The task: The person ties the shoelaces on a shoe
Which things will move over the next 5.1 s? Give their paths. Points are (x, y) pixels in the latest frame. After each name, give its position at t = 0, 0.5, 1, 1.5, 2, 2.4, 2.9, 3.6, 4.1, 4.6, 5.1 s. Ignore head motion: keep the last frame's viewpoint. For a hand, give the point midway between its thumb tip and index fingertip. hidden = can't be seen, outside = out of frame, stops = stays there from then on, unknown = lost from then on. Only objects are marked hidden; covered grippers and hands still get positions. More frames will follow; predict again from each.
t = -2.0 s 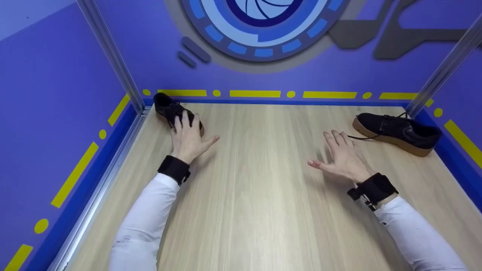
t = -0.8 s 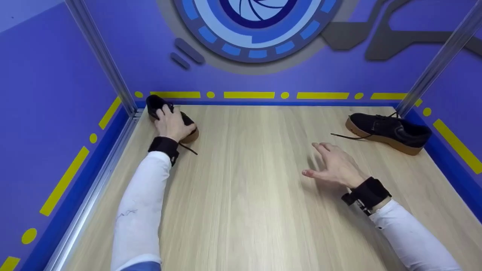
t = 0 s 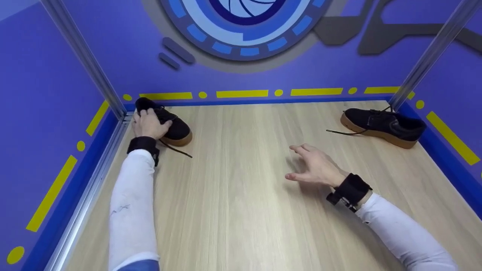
black shoe with tan sole: (166, 121) (165, 121) (163, 127) (170, 129) (188, 133) (201, 137) (222, 144) (233, 150) (244, 159) (250, 167) (257, 165)
black shoelace: (173, 148) (173, 148) (171, 149) (176, 152) (191, 160) (202, 165) (217, 173) (229, 184) (233, 180) (244, 173) (257, 165)
left hand: (164, 118) (164, 119) (162, 122) (170, 125) (190, 129) (203, 133) (223, 140) (242, 150) (242, 150) (238, 147) (238, 157)
right hand: (291, 164) (281, 168) (272, 169) (267, 171) (261, 171) (254, 165) (246, 161) (252, 169) (260, 174) (271, 178) (282, 167)

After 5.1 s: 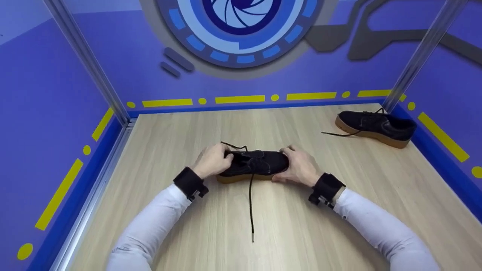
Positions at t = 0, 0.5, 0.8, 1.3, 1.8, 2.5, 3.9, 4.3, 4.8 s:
black shoe with tan sole: (253, 165) (256, 166) (259, 170) (260, 174) (261, 177) stops
black shoelace: (254, 166) (261, 162) (261, 160) (260, 162) (261, 163) (267, 159) (267, 146) stops
left hand: (235, 158) (245, 173) (258, 179) (263, 183) (255, 172) (260, 161) (269, 146) (271, 150) (274, 150)
right hand: (279, 167) (280, 156) (274, 155) (271, 159) (284, 164) (277, 160) (270, 138) (268, 134) (262, 136)

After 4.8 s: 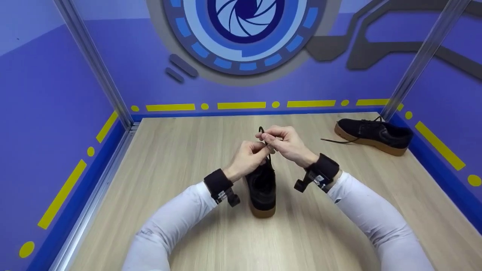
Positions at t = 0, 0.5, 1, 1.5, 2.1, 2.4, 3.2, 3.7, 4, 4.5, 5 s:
left hand: (275, 154) (268, 149) (266, 147) (265, 149) (265, 151) (267, 151) (267, 150) (267, 148) (263, 145) (257, 140) (253, 136)
right hand: (263, 141) (271, 147) (274, 152) (271, 154) (267, 160) (265, 160) (269, 145) (272, 141) (273, 138) (280, 134) (283, 128)

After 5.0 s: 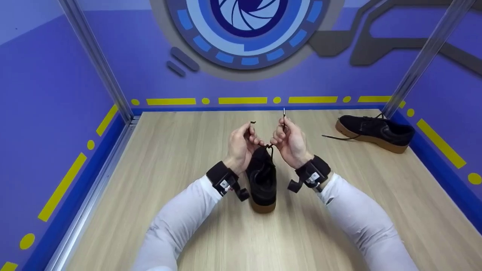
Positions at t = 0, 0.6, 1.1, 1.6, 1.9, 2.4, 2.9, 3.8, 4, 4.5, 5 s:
black shoelace: (268, 146) (268, 148) (268, 150) (268, 153) (267, 154) (266, 155) (266, 156) (262, 159) (262, 160) (262, 161) (261, 163)
left hand: (254, 131) (251, 133) (248, 134) (245, 136) (245, 137) (248, 139) (247, 141) (240, 144) (239, 146) (234, 150) (232, 153)
right hand: (285, 123) (288, 123) (289, 125) (296, 128) (291, 134) (291, 135) (297, 134) (304, 136) (306, 137) (309, 140) (311, 142)

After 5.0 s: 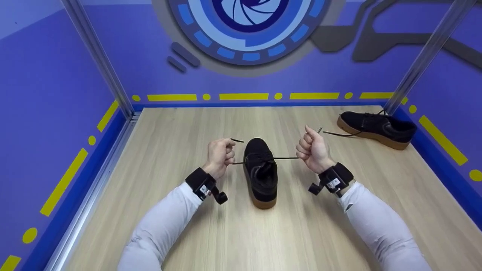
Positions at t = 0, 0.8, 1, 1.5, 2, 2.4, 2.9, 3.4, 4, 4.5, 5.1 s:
left hand: (233, 149) (227, 150) (231, 146) (244, 146) (256, 172) (251, 171) (251, 174) (259, 171) (266, 157) (268, 152) (268, 152)
right hand: (313, 138) (310, 141) (312, 141) (292, 145) (279, 163) (281, 167) (282, 169) (281, 170) (280, 172) (280, 172) (286, 172)

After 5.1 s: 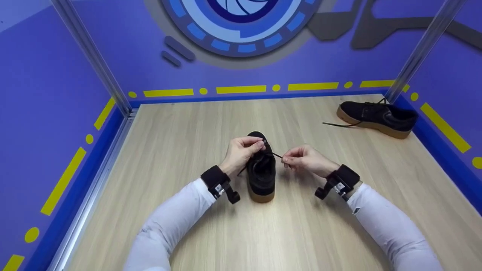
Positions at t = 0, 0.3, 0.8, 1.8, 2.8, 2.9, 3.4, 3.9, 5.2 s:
black shoelace: (267, 153) (268, 152) (268, 149) (265, 140) (264, 148) (264, 147) (264, 146) (260, 146) (257, 149)
left hand: (266, 145) (266, 145) (267, 145) (268, 145) (267, 145) (267, 144) (262, 145) (261, 144) (248, 147)
right hand: (285, 165) (289, 160) (293, 147) (267, 108) (236, 132) (244, 131) (263, 142) stops

